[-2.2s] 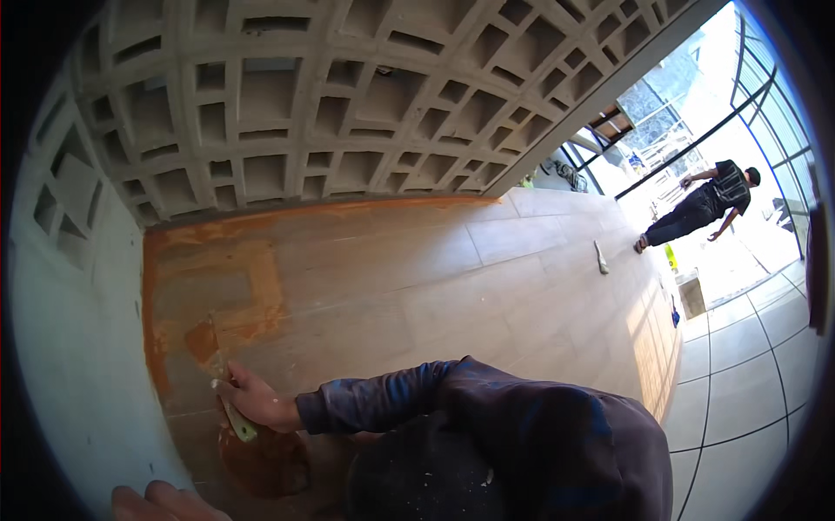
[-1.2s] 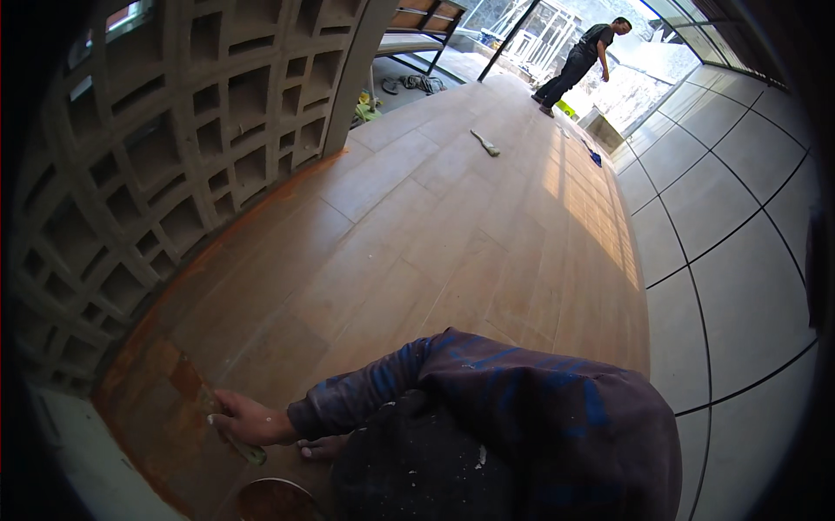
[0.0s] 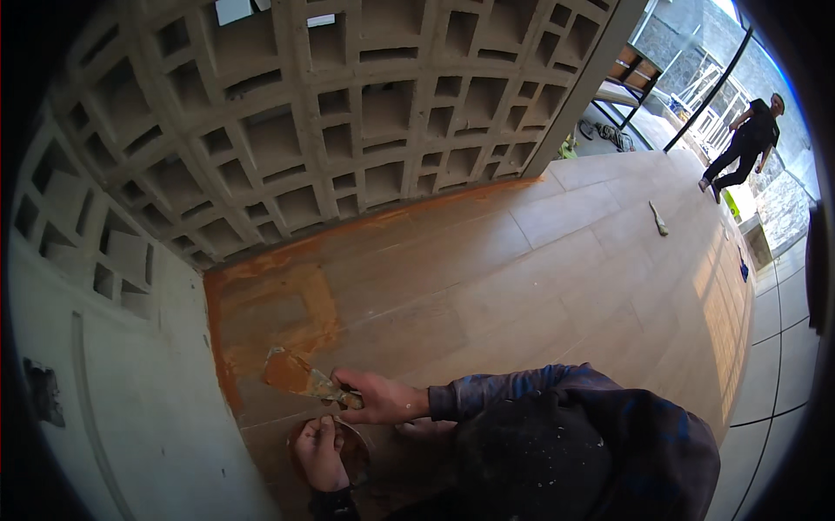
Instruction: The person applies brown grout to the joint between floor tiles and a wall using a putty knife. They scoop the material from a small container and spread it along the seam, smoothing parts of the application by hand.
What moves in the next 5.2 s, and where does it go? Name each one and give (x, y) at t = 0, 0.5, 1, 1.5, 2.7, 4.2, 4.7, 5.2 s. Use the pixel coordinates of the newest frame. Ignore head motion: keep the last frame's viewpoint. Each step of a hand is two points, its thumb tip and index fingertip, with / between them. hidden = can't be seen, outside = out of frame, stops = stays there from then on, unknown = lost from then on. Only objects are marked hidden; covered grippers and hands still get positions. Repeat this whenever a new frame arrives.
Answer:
putty knife with pale green handle: (317, 384) (312, 397) (309, 409) (299, 414) hidden (306, 463) (260, 378) (230, 349)
left hand: (326, 418)/(331, 421) (328, 421)/(338, 422) (318, 415)/(327, 411) (292, 416)/(302, 403) (303, 420)/(309, 409) (304, 469)/(319, 460) (305, 481)/(304, 470) (318, 500)/(317, 490)
right hand: (341, 416)/(339, 392) (343, 421)/(341, 399) (344, 428)/(340, 411) (365, 433)/(362, 424) (474, 300)/(470, 295) (323, 444)/(325, 451) (261, 383)/(259, 389) (227, 351)/(225, 355)

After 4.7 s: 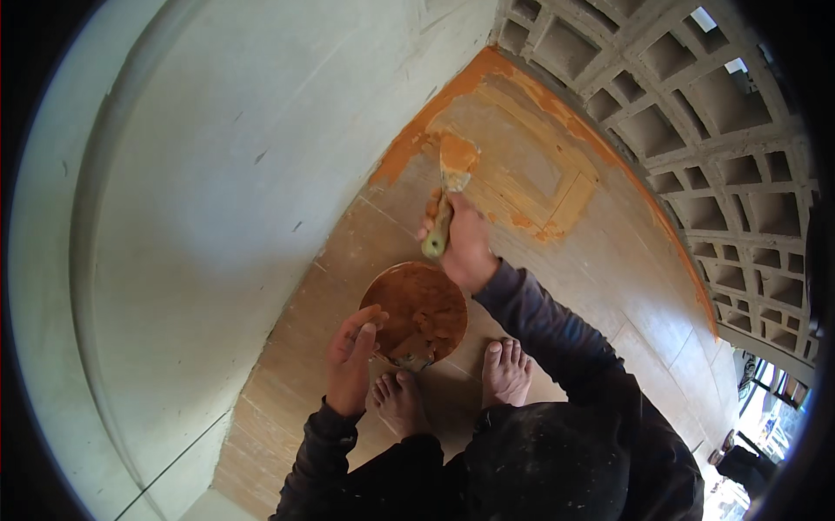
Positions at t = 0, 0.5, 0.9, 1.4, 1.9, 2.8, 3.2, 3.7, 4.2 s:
putty knife with pale green handle: (450, 189) (442, 127) (411, 158) (430, 157) (398, 150) (483, 285) (467, 289) (521, 287) (492, 334)
left hand: (372, 326)/(379, 310) (351, 342)/(360, 329) (363, 342)/(373, 331) (360, 347)/(370, 334) (357, 348)/(366, 337) (366, 295)/(360, 275) (371, 281)/(375, 271) (371, 280)/(373, 273) (380, 286)/(384, 270)
right hand: (445, 194)/(434, 195) (437, 125)/(431, 125) (404, 158)/(400, 158) (420, 156)/(416, 155) (394, 146)/(396, 144) (494, 288)/(475, 278) (489, 304)/(479, 265) (539, 305)/(534, 274) (536, 351)/(512, 332)

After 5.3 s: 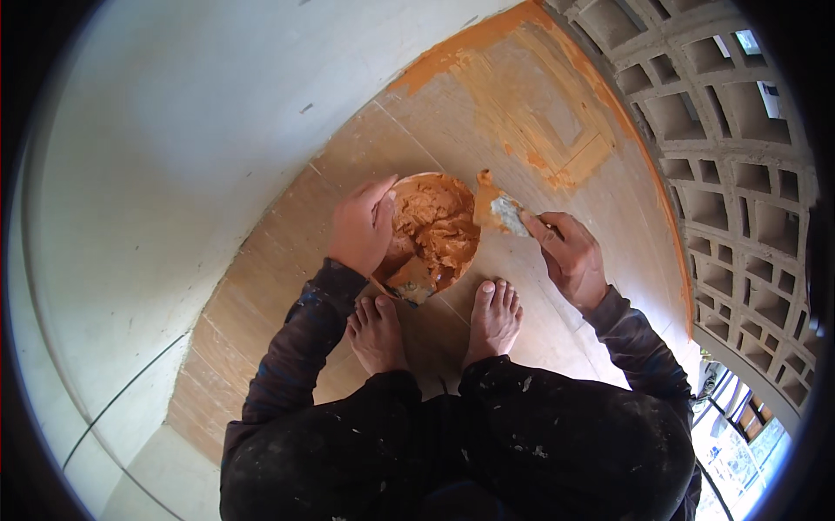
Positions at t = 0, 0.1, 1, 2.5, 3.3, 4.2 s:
putty knife with pale green handle: (511, 216) (514, 183) (399, 115) (402, 104) (384, 114) (402, 111)
round container of brown grout: (424, 236) (425, 235) (402, 257) (393, 262) stops
left hand: (388, 196)/(393, 179) (382, 202)/(386, 186) (348, 258)/(353, 242) (344, 269)/(350, 254) (340, 268)/(345, 252) (342, 278)/(345, 258)
right hand: (543, 246)/(526, 217) (531, 228)/(519, 198) (396, 116)/(394, 110) (387, 104)/(389, 109) (367, 115)/(368, 121) (386, 113)/(385, 120)

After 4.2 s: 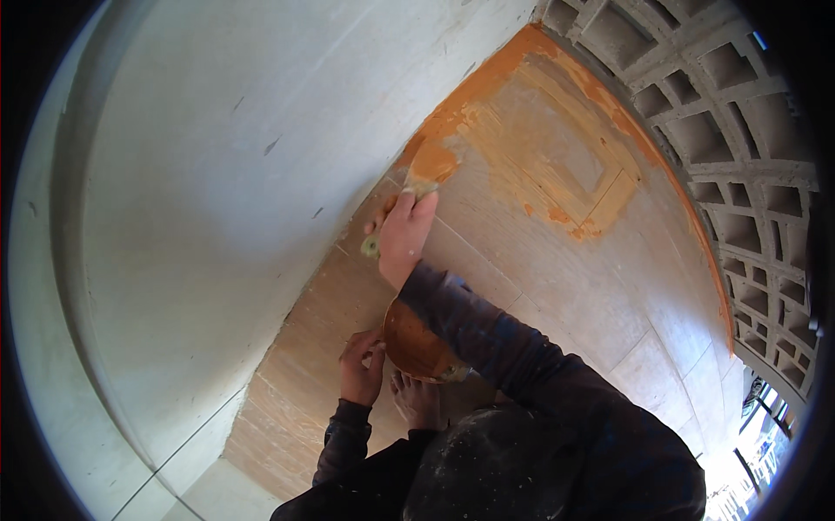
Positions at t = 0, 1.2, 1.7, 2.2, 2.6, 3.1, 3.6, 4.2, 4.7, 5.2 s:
putty knife with pale green handle: (417, 185) (509, 304) (522, 299) (530, 348) (527, 346) (553, 284) (404, 205) (372, 221) (391, 195) (409, 172)
round container of brown grout: (423, 343) (443, 324) (437, 323) (447, 333) (452, 339) (451, 331) (431, 336) stops
left hand: (381, 346)/(383, 328) (393, 305)/(394, 289) (386, 292)/(389, 281) (404, 296)/(406, 284) (417, 298)/(419, 280) (410, 302)/(411, 289) (345, 324)/(344, 313) (345, 334)/(345, 325) stops
right hand: (402, 189)/(402, 196) (522, 315)/(529, 329) (537, 308)/(543, 299) (567, 374)/(548, 349) (567, 364)/(544, 341) (554, 315)/(544, 291) (396, 209)/(394, 201) (360, 226)/(359, 225) (378, 195)/(377, 202) (402, 170)/(399, 174)

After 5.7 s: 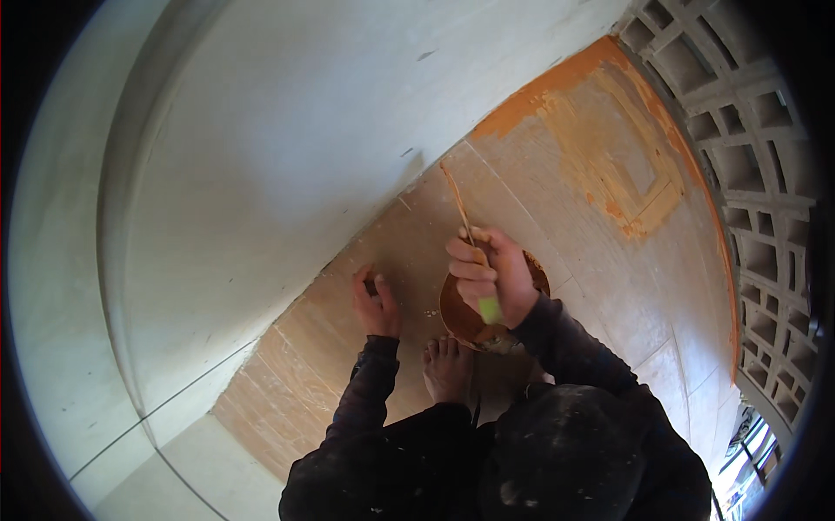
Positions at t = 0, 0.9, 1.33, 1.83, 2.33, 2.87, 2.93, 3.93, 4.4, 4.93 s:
putty knife with pale green handle: (468, 234) (564, 309) (555, 312) (561, 292) (477, 189) (449, 172) (448, 175) (430, 195) (492, 131) (484, 163)
round container of brown grout: (489, 302) (491, 296) (504, 298) (503, 304) (448, 311) hidden hidden (401, 314) stops
left hand: (380, 279)/(374, 266) (442, 286)/(440, 266) (455, 282)/(458, 261) (458, 298)/(452, 271) (393, 313)/(388, 292) unknown
right hand: (476, 230)/(474, 240) (587, 332)/(586, 334) (583, 341)/(578, 317) (592, 326)/(582, 296) (475, 195)/(469, 183) (441, 174)/(444, 171) (436, 177)/(440, 176) (429, 193)/(425, 193) (487, 126)/(483, 125) (479, 157)/(476, 156)

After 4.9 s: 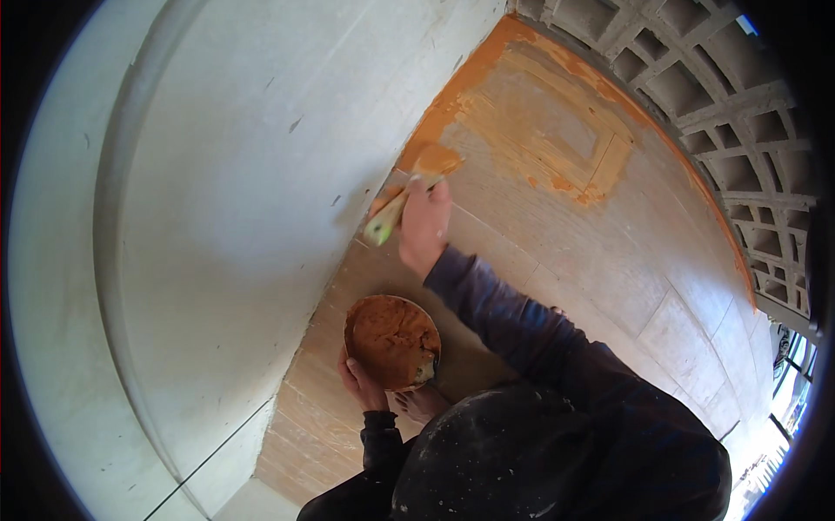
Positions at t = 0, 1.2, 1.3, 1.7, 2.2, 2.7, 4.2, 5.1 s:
putty knife with pale green handle: (419, 184) (470, 290) (460, 299) (466, 270) (472, 308) (462, 317) (406, 191) (409, 197)
round container of brown grout: (391, 343) (395, 330) (402, 323) (400, 312) (399, 331) (398, 349) hidden (418, 342)
left hand: (348, 359)/(348, 345) (345, 337)/(361, 323) (346, 324)/(361, 312) (347, 292)/(363, 287) (356, 327)/(363, 315) (372, 354)/(364, 334) unknown
right hand: (411, 180)/(410, 180) (476, 285)/(487, 302) (469, 296)/(484, 299) (475, 268)/(493, 257) (476, 315)/(475, 316) (463, 324)/(462, 324) (401, 190)/(397, 194) (400, 195)/(400, 203)

